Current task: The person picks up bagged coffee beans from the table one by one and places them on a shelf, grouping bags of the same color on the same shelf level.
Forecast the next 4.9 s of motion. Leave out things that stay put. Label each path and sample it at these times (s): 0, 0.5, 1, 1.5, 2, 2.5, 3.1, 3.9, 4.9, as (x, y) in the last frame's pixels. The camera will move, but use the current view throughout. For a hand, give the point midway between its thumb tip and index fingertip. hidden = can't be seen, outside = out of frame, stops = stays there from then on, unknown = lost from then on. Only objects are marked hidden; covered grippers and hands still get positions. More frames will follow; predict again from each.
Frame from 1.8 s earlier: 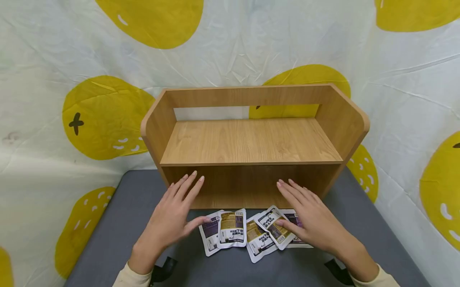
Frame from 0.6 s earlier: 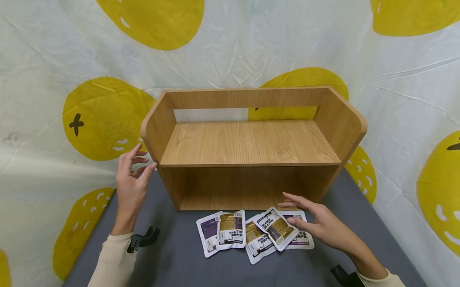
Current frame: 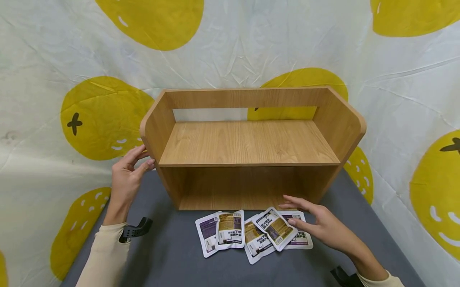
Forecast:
white and yellow coffee bag: (275, 229) (275, 229) (275, 229) (275, 228) (274, 228) (275, 225) (275, 221) (276, 219) (276, 230)
right hand: (291, 210) (294, 214) (292, 217) (288, 222) (282, 224) (283, 225) (286, 225) (287, 218) (281, 214)

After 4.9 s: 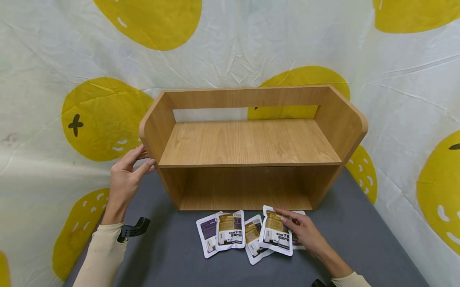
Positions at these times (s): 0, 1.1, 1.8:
right hand: (282, 215) (280, 228) (282, 218)

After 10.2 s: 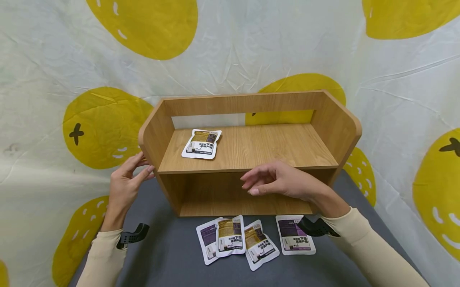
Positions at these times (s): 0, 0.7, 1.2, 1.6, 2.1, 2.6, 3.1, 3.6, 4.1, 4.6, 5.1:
white and yellow coffee bag: (259, 245) (259, 245) (259, 245) (259, 245) (259, 245) (259, 245) (259, 245) (260, 245) (258, 246) (261, 239) (261, 235)
right hand: (251, 188) (261, 200) (264, 204) (265, 208) (267, 214) (267, 221) (265, 226) (261, 227) (256, 232) (261, 234) (263, 231)

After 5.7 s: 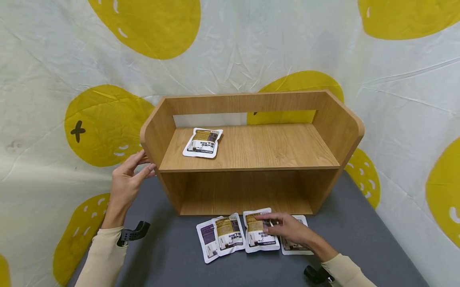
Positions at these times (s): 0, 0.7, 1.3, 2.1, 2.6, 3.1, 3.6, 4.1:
white and yellow coffee bag: (261, 230) (260, 223) (258, 223) (257, 213) (255, 208) (256, 191) (252, 176) (252, 166)
right hand: (264, 225) (265, 219) (264, 218) (264, 208) (265, 204) (266, 188) (263, 172) (263, 162)

